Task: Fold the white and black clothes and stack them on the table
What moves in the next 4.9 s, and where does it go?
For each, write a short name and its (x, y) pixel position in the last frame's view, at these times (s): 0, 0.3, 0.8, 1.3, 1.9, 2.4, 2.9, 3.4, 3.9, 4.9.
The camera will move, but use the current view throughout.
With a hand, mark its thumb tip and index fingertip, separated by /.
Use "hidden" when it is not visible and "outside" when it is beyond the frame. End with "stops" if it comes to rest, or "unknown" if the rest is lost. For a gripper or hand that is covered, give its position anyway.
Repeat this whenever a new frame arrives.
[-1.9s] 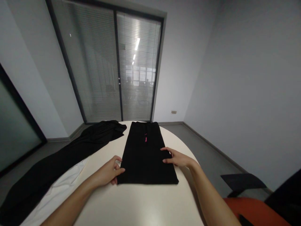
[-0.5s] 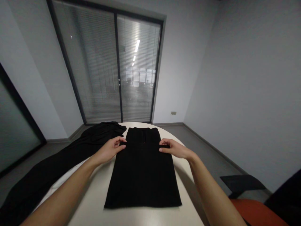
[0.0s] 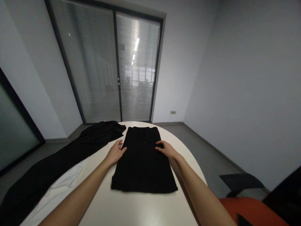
black folded shirt: (143, 159) (144, 160) (145, 161) (144, 161) (144, 162) (143, 171) (142, 172) (142, 171) (142, 153) (143, 157)
left hand: (126, 147)/(124, 141) (124, 152)/(124, 144) (126, 158)/(121, 152) (123, 169)/(123, 152) (122, 180)/(121, 157) (115, 181)/(117, 160) (125, 157)/(126, 151) (125, 155)/(125, 153) (130, 124)/(128, 122) (125, 157)/(118, 148)
right hand: (156, 148)/(156, 143) (156, 152)/(157, 147) (159, 152)/(163, 150) (158, 154)/(161, 146) (164, 167)/(161, 149) (161, 155)/(162, 150) (157, 158)/(159, 154) (156, 154)/(158, 153) (156, 125)/(157, 125) (161, 162)/(161, 147)

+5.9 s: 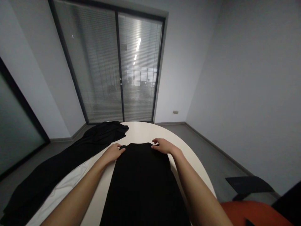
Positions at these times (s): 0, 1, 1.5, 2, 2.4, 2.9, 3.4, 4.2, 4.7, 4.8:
left hand: (126, 149)/(123, 149) (123, 164)/(129, 163) (123, 168)/(126, 168) (128, 154)/(130, 150) (127, 152)/(125, 145) (124, 149)/(123, 144) (124, 147)/(122, 142) (121, 149)/(120, 144) (122, 156)/(119, 155) (123, 151)/(121, 150)
right hand: (152, 147)/(152, 142) (149, 155)/(145, 146) (157, 153)/(154, 147) (152, 152)/(153, 151) (151, 154)/(155, 148) (157, 146)/(157, 142) (158, 145)/(157, 140) (157, 146)/(160, 146) (159, 147)/(161, 144) (160, 143)/(161, 139)

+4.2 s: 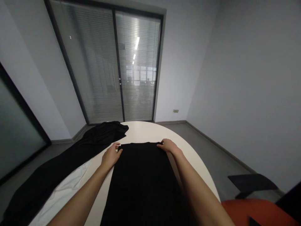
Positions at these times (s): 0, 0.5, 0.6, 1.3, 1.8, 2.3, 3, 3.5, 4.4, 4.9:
black folded shirt: (143, 183) (143, 181) (143, 178) (144, 166) (145, 158) (145, 152) (146, 153) (145, 153) (145, 153) (146, 178)
left hand: (121, 149)/(120, 145) (122, 157)/(119, 156) (123, 151)/(121, 150) (124, 151)/(122, 145) (123, 154)/(122, 145) (128, 154)/(125, 150) (124, 170)/(121, 162) (131, 171)/(133, 158) (121, 177)/(127, 176) (124, 184)/(129, 184)
right hand: (158, 146)/(160, 145) (159, 147)/(162, 144) (160, 142)/(161, 138) (161, 144)/(164, 147) (162, 145)/(166, 150) (161, 145)/(165, 148) (171, 166)/(168, 151) (157, 159)/(155, 144) (161, 175)/(156, 171) (150, 178)/(148, 173)

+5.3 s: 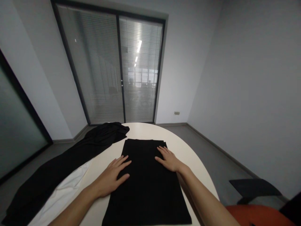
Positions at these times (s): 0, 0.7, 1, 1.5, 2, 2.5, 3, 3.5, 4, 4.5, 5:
left hand: (127, 174)/(131, 161) (133, 156)/(134, 150) (137, 158)/(139, 151) (142, 163)/(141, 152) (142, 164)/(141, 151) (141, 160)/(139, 150) (132, 153)/(129, 148) (126, 152)/(125, 151) (127, 151)/(126, 150) (126, 147)/(125, 146) (127, 144)/(126, 144)
right hand: (156, 156)/(158, 148) (154, 153)/(152, 144) (147, 164)/(145, 153) (155, 153)/(158, 146) (154, 150)/(158, 146) (156, 151)/(162, 145) (159, 150)/(162, 144) (166, 147)/(167, 146) (166, 146)/(167, 143) (167, 145)/(169, 143) (167, 144)/(170, 142)

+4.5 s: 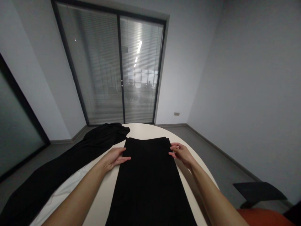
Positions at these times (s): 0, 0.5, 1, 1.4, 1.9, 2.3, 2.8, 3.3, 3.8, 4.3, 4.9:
black folded shirt: (149, 180) (149, 179) (149, 173) (150, 181) (150, 189) stops
left hand: (127, 149)/(126, 148) (128, 147)/(127, 147) (126, 147)/(122, 145) (123, 162)/(124, 158) (120, 176)/(122, 175) (119, 182)/(123, 180) (132, 190)/(138, 173) (127, 195)/(133, 186) (132, 198)/(132, 195) (141, 203)/(143, 160) (148, 193)/(147, 160)
right hand: (169, 148)/(171, 146) (170, 147)/(173, 145) (173, 143)/(174, 140) (181, 162)/(170, 150) (174, 170)/(177, 178) (179, 189)/(177, 185) (173, 178)/(178, 182) (172, 193)/(170, 182) (162, 187)/(170, 189) (151, 202)/(146, 160) (158, 160)/(162, 162)

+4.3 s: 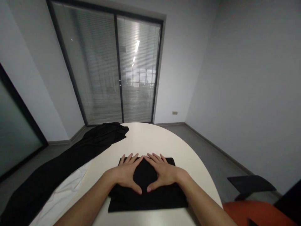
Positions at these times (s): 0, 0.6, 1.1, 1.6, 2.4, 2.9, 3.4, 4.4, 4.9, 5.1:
black folded shirt: (147, 182) (147, 182) (152, 172) (148, 164) (149, 164) (149, 165) (150, 165) (149, 162) (153, 162) (158, 163)
left hand: (141, 196)/(142, 156) (147, 186)/(146, 156) (132, 152)/(130, 155) (129, 148)/(129, 145) (144, 169)/(143, 152) (143, 178)/(144, 155) (142, 181)/(144, 155) (154, 172)/(148, 160) (140, 159)/(138, 152) (146, 164)/(145, 158)
right hand: (150, 194)/(145, 157) (156, 157)/(161, 158) (164, 148)/(167, 151) (164, 145)/(165, 144) (152, 160)/(154, 148) (152, 160)/(154, 148) (146, 181)/(143, 157) (168, 162)/(164, 152) (166, 150)/(171, 147) (168, 146)/(171, 141)

